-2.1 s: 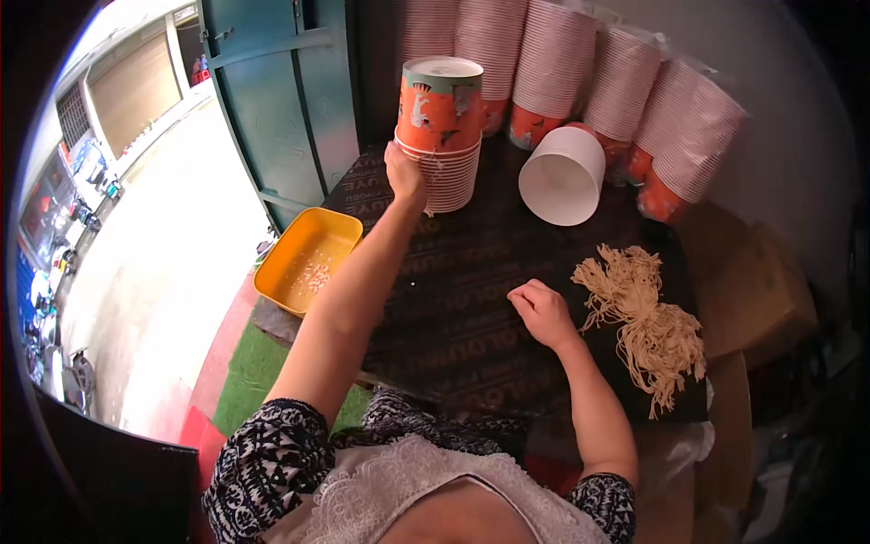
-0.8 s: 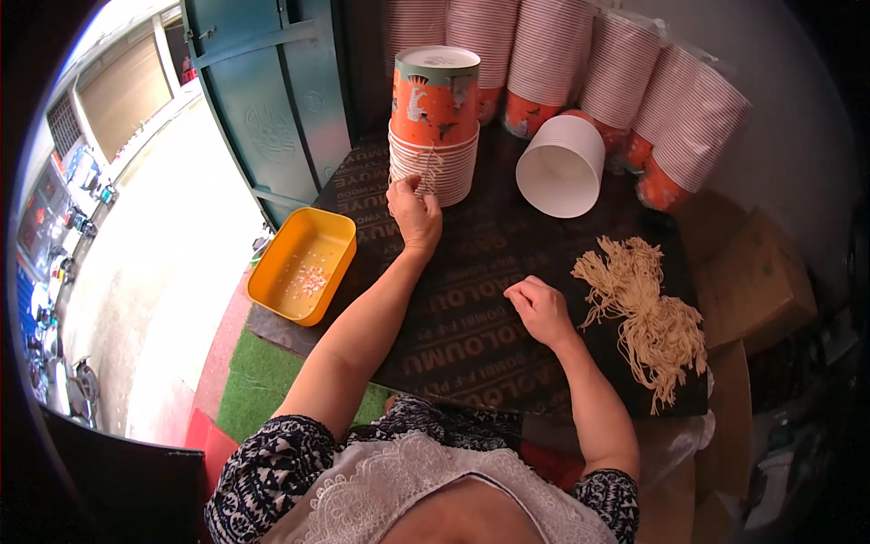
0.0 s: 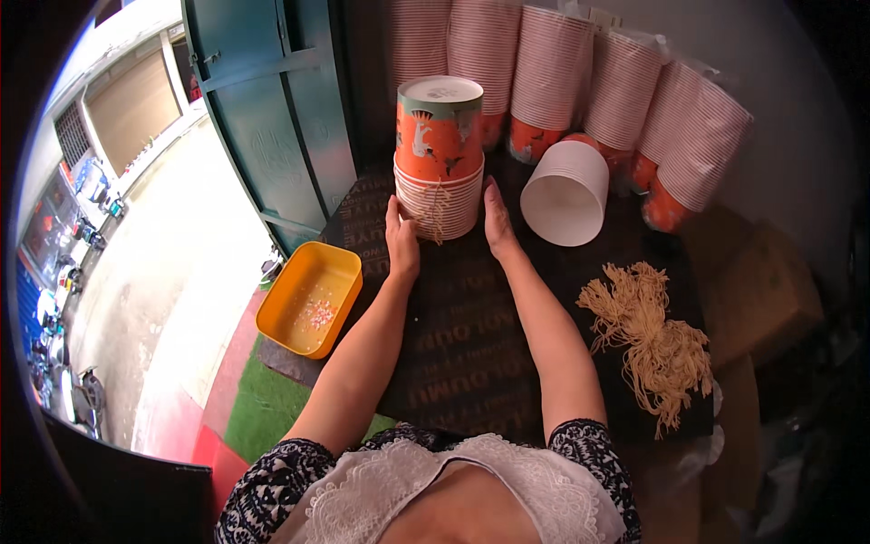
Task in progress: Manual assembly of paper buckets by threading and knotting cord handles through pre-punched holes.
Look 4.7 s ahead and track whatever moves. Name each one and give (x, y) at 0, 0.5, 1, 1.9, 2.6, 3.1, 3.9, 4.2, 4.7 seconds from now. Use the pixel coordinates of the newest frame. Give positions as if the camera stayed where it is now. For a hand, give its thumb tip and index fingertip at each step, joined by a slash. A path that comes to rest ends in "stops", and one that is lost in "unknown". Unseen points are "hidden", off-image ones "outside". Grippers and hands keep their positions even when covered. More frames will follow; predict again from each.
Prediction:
stack of orange paper buckets with cord handles: (439, 156) (454, 154) (444, 158) (458, 187) stops
left hand: (410, 221)/(400, 196) (414, 213)/(416, 202) (388, 141)/(423, 146) (394, 185)/(427, 176) (389, 187)/(424, 176) (388, 186)/(422, 175) (401, 196)/(419, 182) (407, 198)/(420, 181) (440, 253)/(412, 198)
right hand: (490, 185)/(487, 173) (475, 221)/(492, 193) (486, 217)/(502, 191) (467, 256)/(516, 214) (469, 253)/(514, 212) (475, 253)/(511, 212) (478, 255)/(514, 206) (488, 253)/(514, 209) (480, 249)/(514, 203)

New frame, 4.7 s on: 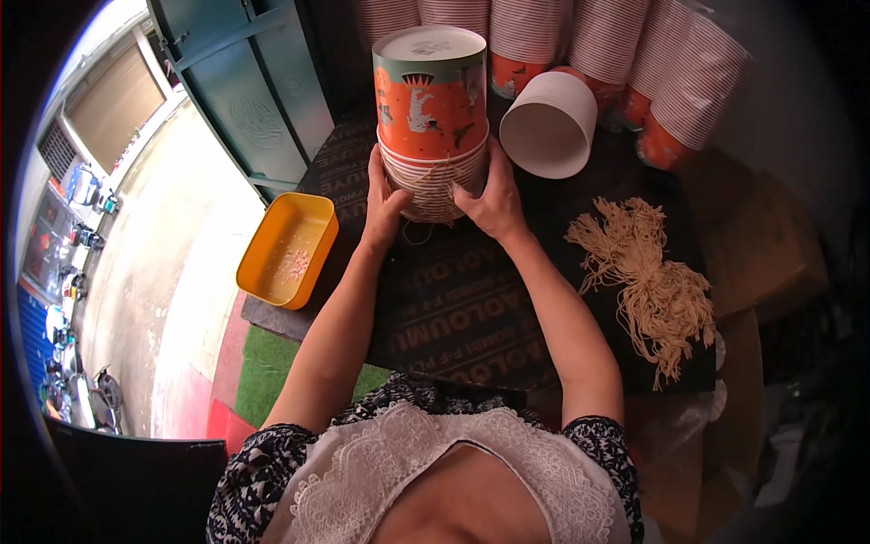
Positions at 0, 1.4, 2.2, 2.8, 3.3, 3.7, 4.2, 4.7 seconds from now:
left hand: (409, 191)/(381, 139) (418, 185)/(382, 139) (428, 182)/(376, 137) (431, 180)/(378, 135) stops
right hand: (455, 185)/(488, 134) (444, 185)/(483, 135) (468, 166)/(489, 125) (455, 174)/(483, 128) (447, 177)/(480, 130) (442, 177)/(479, 132) (436, 178)/(479, 130) (435, 172)/(477, 130)

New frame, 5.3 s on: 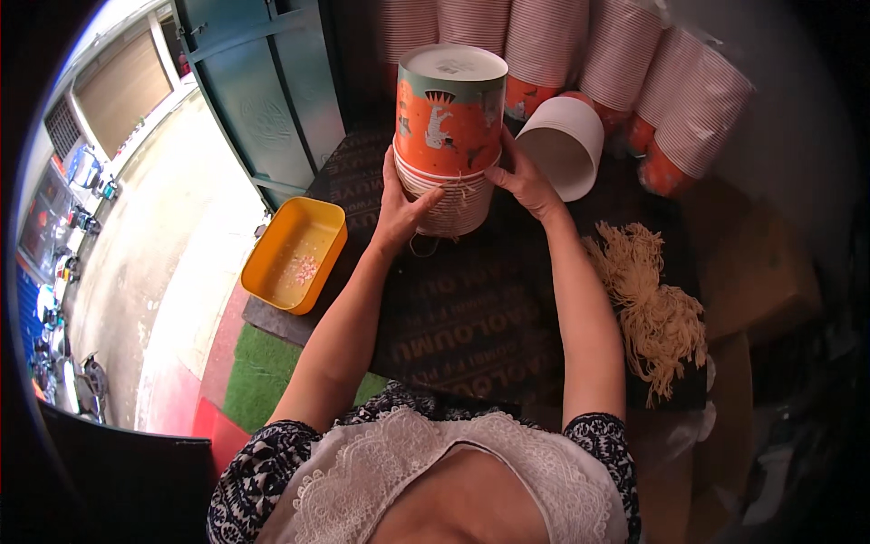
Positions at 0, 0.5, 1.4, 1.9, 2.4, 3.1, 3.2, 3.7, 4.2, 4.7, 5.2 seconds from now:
stack of orange paper buckets with cord handles: (447, 139) (448, 137) (451, 139) (443, 133) (415, 108) stops
single orange paper bucket with white interior: (560, 155) (560, 155) (560, 155) (560, 155) (560, 155) (560, 155) (560, 155) (555, 157) (553, 170) (542, 189) (517, 202)
left hand: (447, 190)/(397, 142) (448, 189)/(403, 137) (410, 169)/(401, 138) (391, 178)/(379, 163) (409, 192)/(405, 177) (486, 186)/(480, 184) (498, 178)/(488, 173) (516, 153)/(503, 150) (507, 158)/(505, 152) (467, 194)/(488, 157) (479, 226)/(480, 159)
right hand: (484, 167)/(494, 117) (479, 170)/(485, 122) (479, 176)/(495, 128) (452, 211)/(482, 166) (451, 188)/(474, 160) (579, 208)/(589, 211) (583, 201)/(597, 200) (586, 180)/(596, 182) (588, 192)/(595, 182) (578, 222)/(568, 223) (558, 226)/(546, 223)

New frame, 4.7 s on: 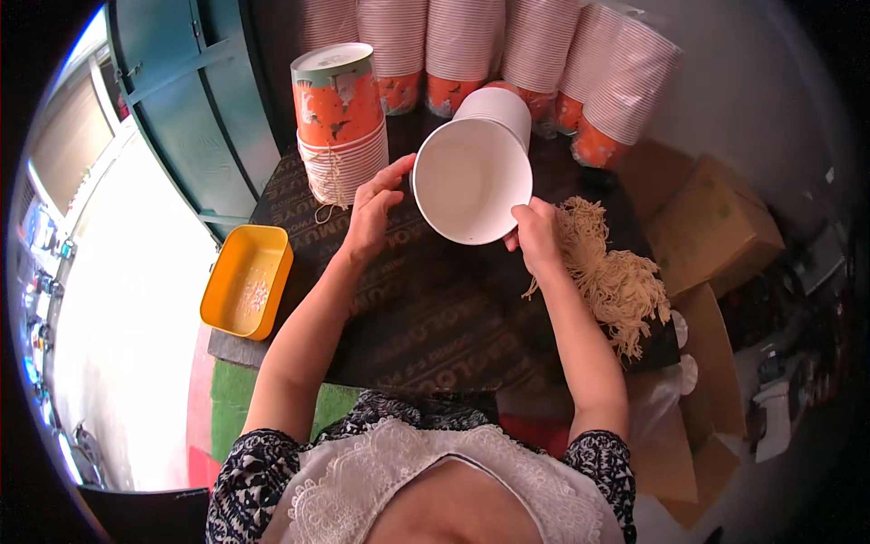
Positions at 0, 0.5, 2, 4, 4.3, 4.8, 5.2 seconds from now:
single orange paper bucket with white interior: (472, 181) (447, 197) (421, 222) (432, 223) (433, 224) (430, 238) (434, 239)
single tan cord: hidden hidden hidden (424, 311) (445, 302) (463, 295) (460, 293)
left hand: (401, 198)/(417, 159) (413, 227)/(406, 162) (348, 184)/(364, 175) (388, 297)/(387, 292) (385, 252)/(390, 234) (419, 287)/(416, 280) (410, 280)/(406, 262)
right hand: (515, 207)/(505, 210) (495, 215)/(484, 214) (550, 293)/(550, 291) (429, 317)/(431, 318) (447, 305)/(446, 307) (467, 302)/(474, 308) (463, 297)/(469, 309)

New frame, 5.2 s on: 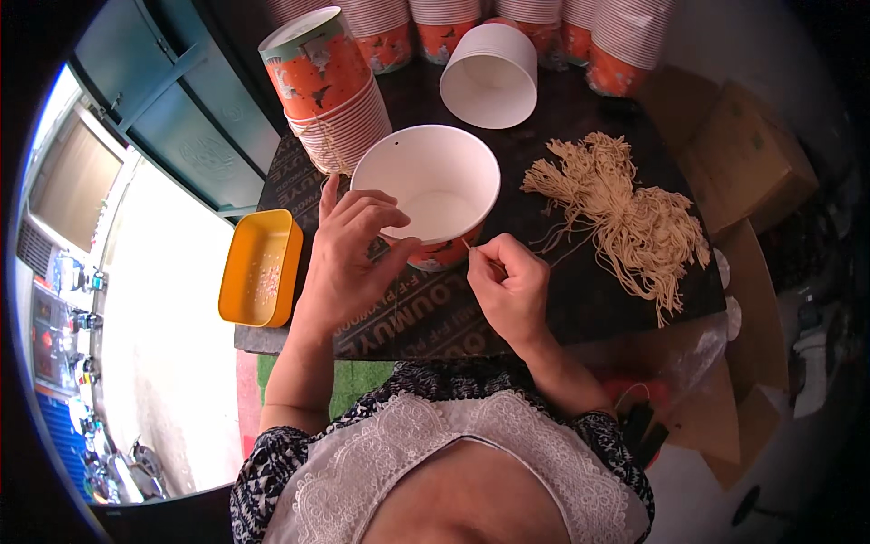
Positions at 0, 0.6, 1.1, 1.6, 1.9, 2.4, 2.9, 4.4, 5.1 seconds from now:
single orange paper bucket with white interior: (427, 194) (423, 194) (425, 192) (414, 198) (402, 203) (404, 174) (412, 170) (403, 167) (408, 164)
single tan cord: (469, 249) (464, 241) (463, 238) (460, 238) (463, 233) (447, 229) (454, 224) (462, 207) (470, 202)
left hand: (409, 243)/(400, 225) (422, 219)/(436, 207) (451, 230)/(453, 231) (448, 236)/(438, 236) (445, 224)/(430, 228) (443, 233)/(429, 230) (447, 214)/(444, 215) (442, 200)/(441, 202) (440, 200)/(445, 200)
right hand: (473, 253)/(481, 265) (467, 241)/(474, 250) (465, 241)/(472, 242) (462, 245)/(466, 244) (468, 240)/(473, 212) (454, 237)/(463, 233) (463, 251)/(463, 236) (475, 208)/(479, 206) (464, 211)/(473, 200)

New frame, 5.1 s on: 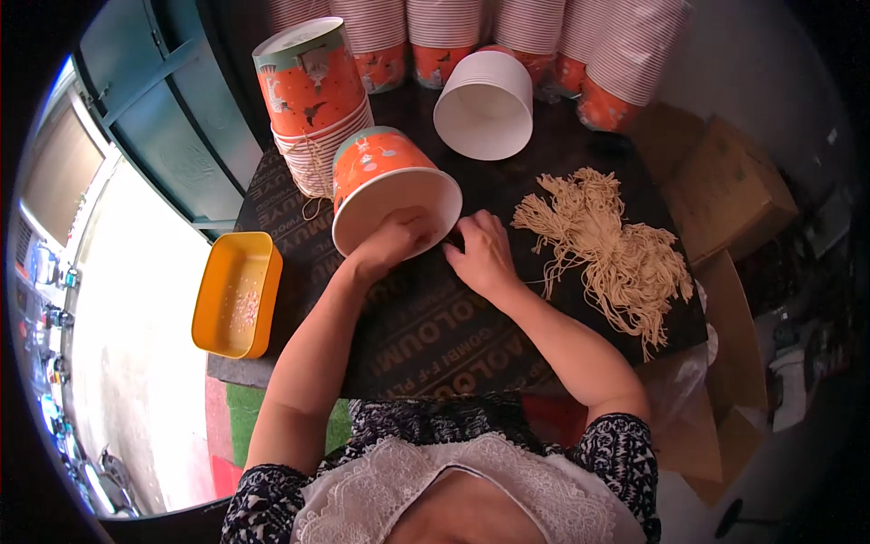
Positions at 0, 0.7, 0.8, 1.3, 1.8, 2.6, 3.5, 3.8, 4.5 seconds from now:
single orange paper bucket with white interior: (393, 193) (393, 193) (402, 193) (404, 192) (402, 197) (407, 196) stops
left hand: (425, 232)/(430, 232) (434, 235)/(433, 234) (440, 233)/(437, 237) (436, 221)/(442, 232) (442, 220)/(441, 231) (446, 246)/(447, 247) (450, 237)/(447, 240) stops
right hand: (449, 244)/(458, 233) (455, 239)/(454, 236) (459, 231)/(459, 230) (456, 229)/(460, 225) (455, 230)/(461, 228) (460, 238)/(465, 241) (467, 226)/(453, 216) (463, 223)/(453, 215) (454, 232)/(453, 230)

